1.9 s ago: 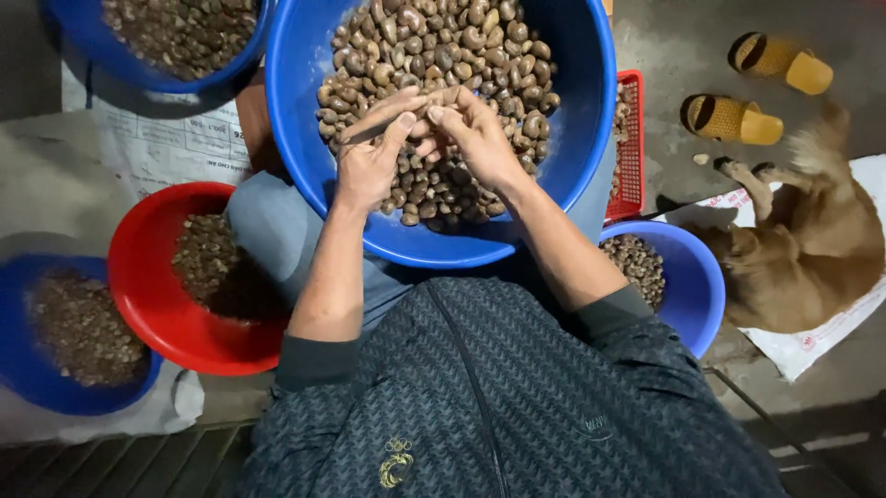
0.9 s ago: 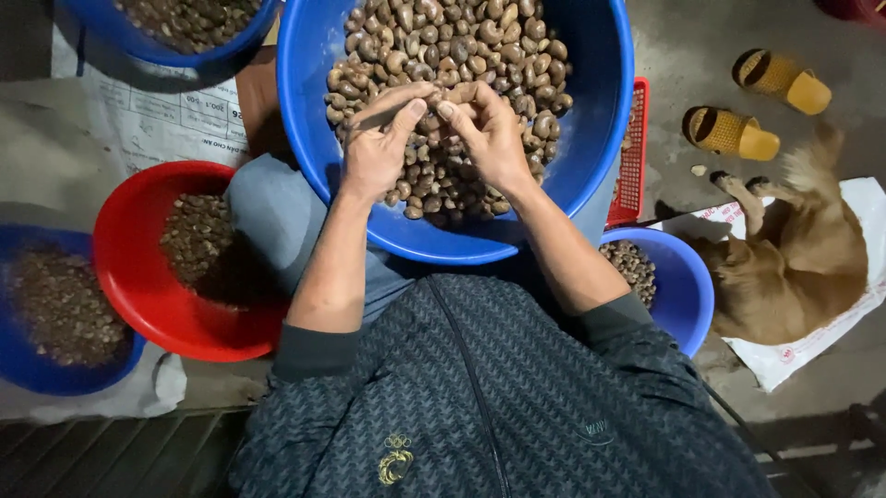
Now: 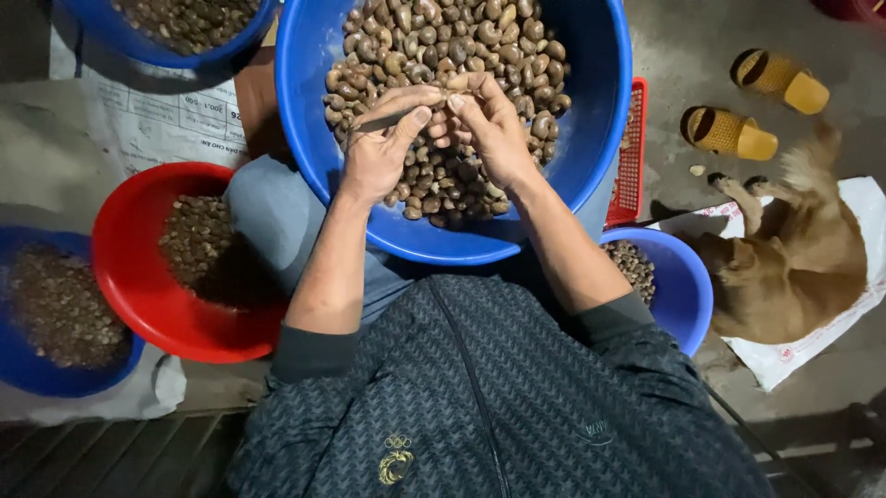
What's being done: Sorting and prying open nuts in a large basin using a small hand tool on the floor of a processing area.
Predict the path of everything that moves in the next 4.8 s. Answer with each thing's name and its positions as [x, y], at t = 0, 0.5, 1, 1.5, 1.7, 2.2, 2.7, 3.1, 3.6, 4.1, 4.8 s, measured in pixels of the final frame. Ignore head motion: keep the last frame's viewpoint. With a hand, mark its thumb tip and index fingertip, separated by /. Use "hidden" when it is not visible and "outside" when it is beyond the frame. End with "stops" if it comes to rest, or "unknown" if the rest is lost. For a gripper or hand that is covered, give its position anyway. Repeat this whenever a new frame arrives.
brown cashew nut: [446, 98] [450, 100] [444, 107] [521, 101] [671, 153] hidden hidden hidden hidden hidden hidden
left hand: [428, 116]/[437, 100] [430, 115]/[439, 98] [430, 116]/[438, 98] [412, 102]/[417, 84] [409, 97]/[414, 81] [411, 98]/[415, 81] [406, 98]/[410, 82] [403, 97]/[408, 79] [426, 107]/[433, 95] [421, 109]/[423, 90] [423, 105]/[432, 91]
right hand: [457, 98]/[450, 84] [446, 111]/[440, 81] [435, 121]/[445, 93] [516, 117]/[528, 95] [650, 161]/[673, 147] [638, 256]/[652, 251] [501, 129]/[495, 97] [437, 125]/[429, 102] [434, 115]/[430, 100] [442, 114]/[434, 86] [426, 108]/[437, 82]

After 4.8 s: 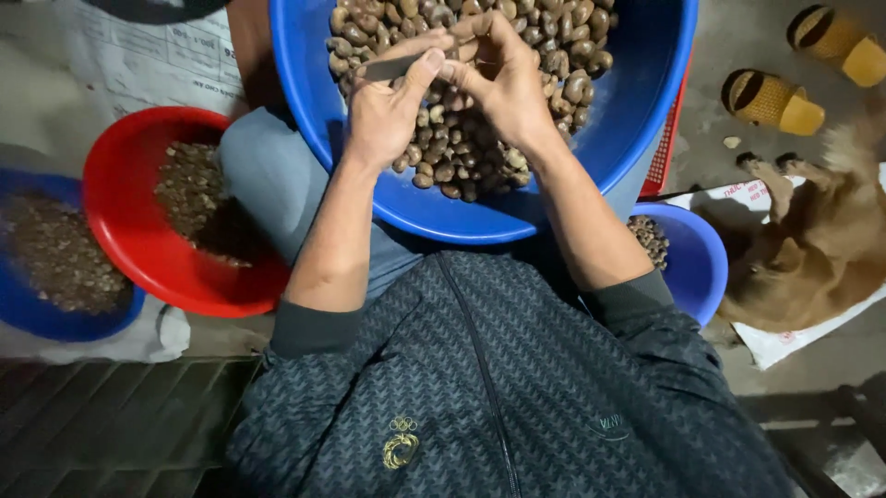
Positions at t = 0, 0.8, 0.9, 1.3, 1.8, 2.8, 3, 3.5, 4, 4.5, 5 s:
small flat metal blade: [392, 68] [387, 69] [380, 67] [354, 79] [327, 75] [375, 80] [374, 86] [378, 93] [379, 92] [371, 90] [379, 91]
brown cashew nut: [450, 55] [672, 141] [694, 168] hidden hidden hidden hidden hidden hidden hidden hidden
left hand: [437, 63]/[449, 46] [428, 63]/[439, 43] [419, 58]/[429, 36] [379, 67]/[376, 44] [351, 48]/[341, 19] [414, 63]/[426, 47] [416, 65]/[430, 50] [427, 78]/[435, 63] [420, 75]/[429, 60] [418, 70]/[427, 56] [423, 74]/[436, 58]
right hand: [440, 67]/[455, 35] [641, 146]/[682, 128] [674, 171]/[702, 158] [645, 251]/[659, 256] [564, 67]/[566, 54] [442, 80]/[442, 36] [438, 76]/[440, 31] [424, 84]/[444, 49] [419, 82]/[437, 52] [431, 81]/[442, 49] [429, 87]/[442, 58]

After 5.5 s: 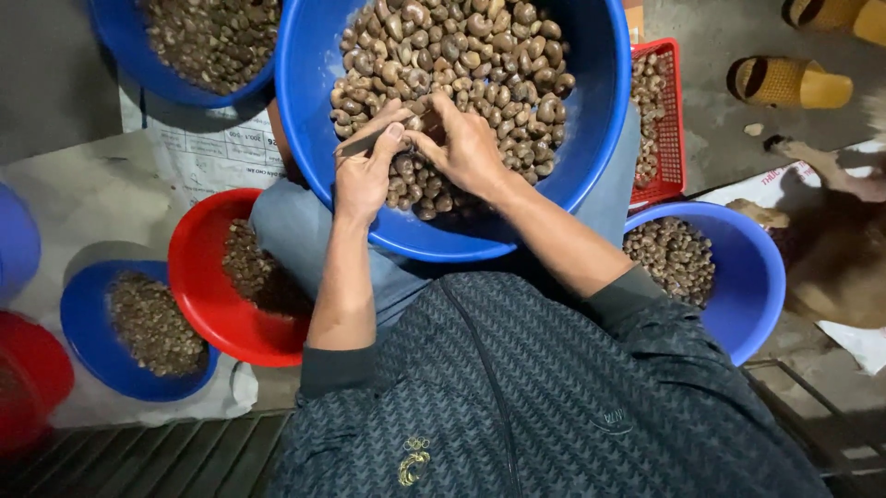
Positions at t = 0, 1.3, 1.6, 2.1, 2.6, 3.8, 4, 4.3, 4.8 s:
brown cashew nut: [413, 122] [409, 116] [513, 94] hidden hidden hidden hidden hidden hidden
left hand: [398, 128]/[404, 111] [382, 120]/[389, 102] [381, 120]/[385, 101] [386, 120]/[390, 104] [384, 124]/[390, 108] [397, 131]/[406, 116] [400, 134]/[409, 122] [392, 127]/[397, 109] [388, 128]/[392, 111]
right hand: [410, 133]/[419, 107] [412, 123]/[417, 109] [523, 107]/[523, 94] [667, 223]/[653, 231] [694, 127]/[702, 110] [419, 131]/[412, 92] [422, 131]/[413, 94] [422, 134]/[415, 93] [413, 124]/[399, 101]

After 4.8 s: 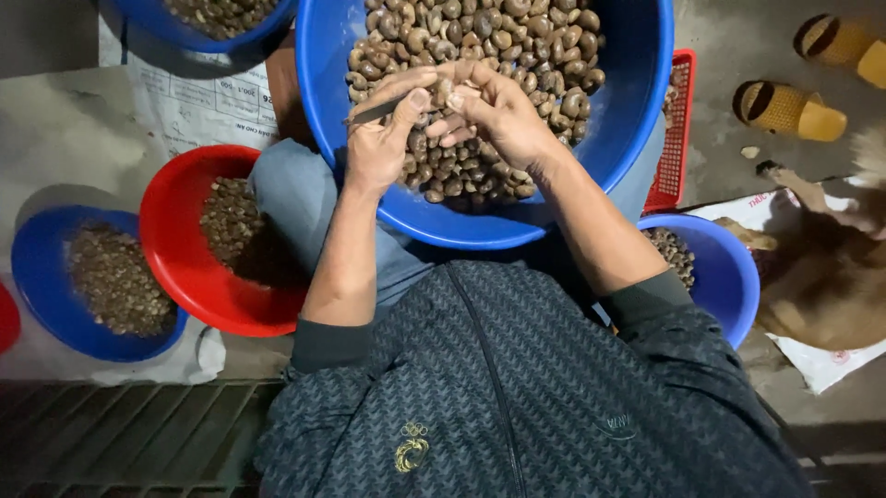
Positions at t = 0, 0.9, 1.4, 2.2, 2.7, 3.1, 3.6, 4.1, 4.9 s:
brown cashew nut: [443, 93] [466, 86] hidden hidden hidden hidden hidden hidden hidden
right hand: [451, 99]/[436, 73] [476, 95]/[465, 69] [703, 193]/[700, 192] [497, 140]/[489, 103] [462, 130]/[469, 110] [447, 104]/[434, 69] [458, 98]/[437, 70] [453, 104]/[440, 74] [437, 124]/[439, 84]

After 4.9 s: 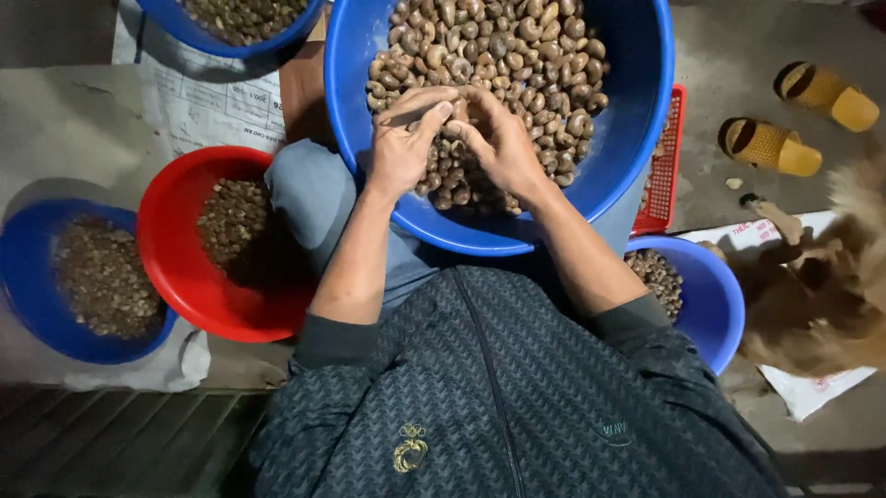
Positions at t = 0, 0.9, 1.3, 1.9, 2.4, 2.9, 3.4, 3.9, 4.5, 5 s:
small flat metal blade: [406, 118] [405, 121] [402, 117] [398, 116] [372, 113] [367, 111] [397, 113] [409, 119] [415, 124] [419, 125]
brown cashew nut: [458, 111] [464, 110] [520, 96] hidden hidden hidden hidden hidden hidden hidden
brown cashew nut: hidden hidden hidden hidden hidden hidden [457, 95] [468, 102] [458, 113] [461, 116]
left hand: [450, 112]/[455, 95] [454, 114]/[461, 95] [443, 105]/[446, 84] [431, 105]/[435, 88] [406, 91]/[409, 71] [399, 92]/[400, 70] [434, 106]/[442, 92] [448, 111]/[456, 94] [451, 120]/[456, 110] [451, 122]/[459, 112]
right hand: [451, 128]/[456, 90] [471, 111]/[451, 85] [524, 109]/[511, 83] [667, 261]/[657, 261] [705, 155]/[724, 132] [448, 108]/[431, 77] [463, 111]/[459, 83] [465, 123]/[468, 84] [456, 126]/[460, 97] [451, 128]/[456, 111]

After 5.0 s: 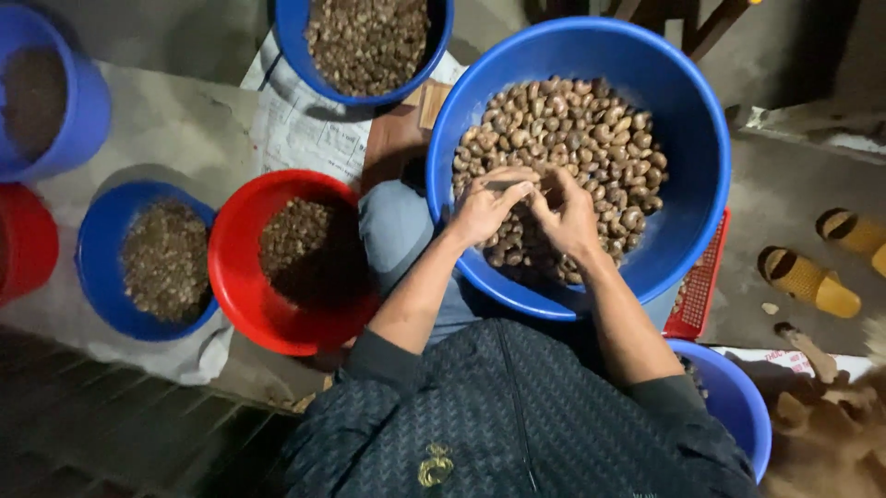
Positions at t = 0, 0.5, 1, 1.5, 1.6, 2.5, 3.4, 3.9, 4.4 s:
small flat metal blade: [503, 184] [498, 182] [496, 176] [479, 164] [481, 167] [485, 169] [529, 188] hidden hidden
brown cashew nut: [540, 184] [544, 177] [546, 178] [745, 290] hidden hidden hidden hidden hidden
left hand: [531, 186]/[539, 180] [533, 179]/[540, 172] [533, 179]/[541, 167] [510, 164]/[515, 152] [512, 167]/[517, 154] [516, 169]/[522, 164] [548, 187]/[555, 180] unknown
right hand: [529, 192]/[536, 180] [544, 183]/[535, 167] [551, 185]/[542, 163] [739, 299]/[760, 290] [726, 329]/[734, 328] [589, 152]/[593, 130] [523, 192]/[542, 157] [522, 186]/[542, 147] [531, 197]/[559, 157]

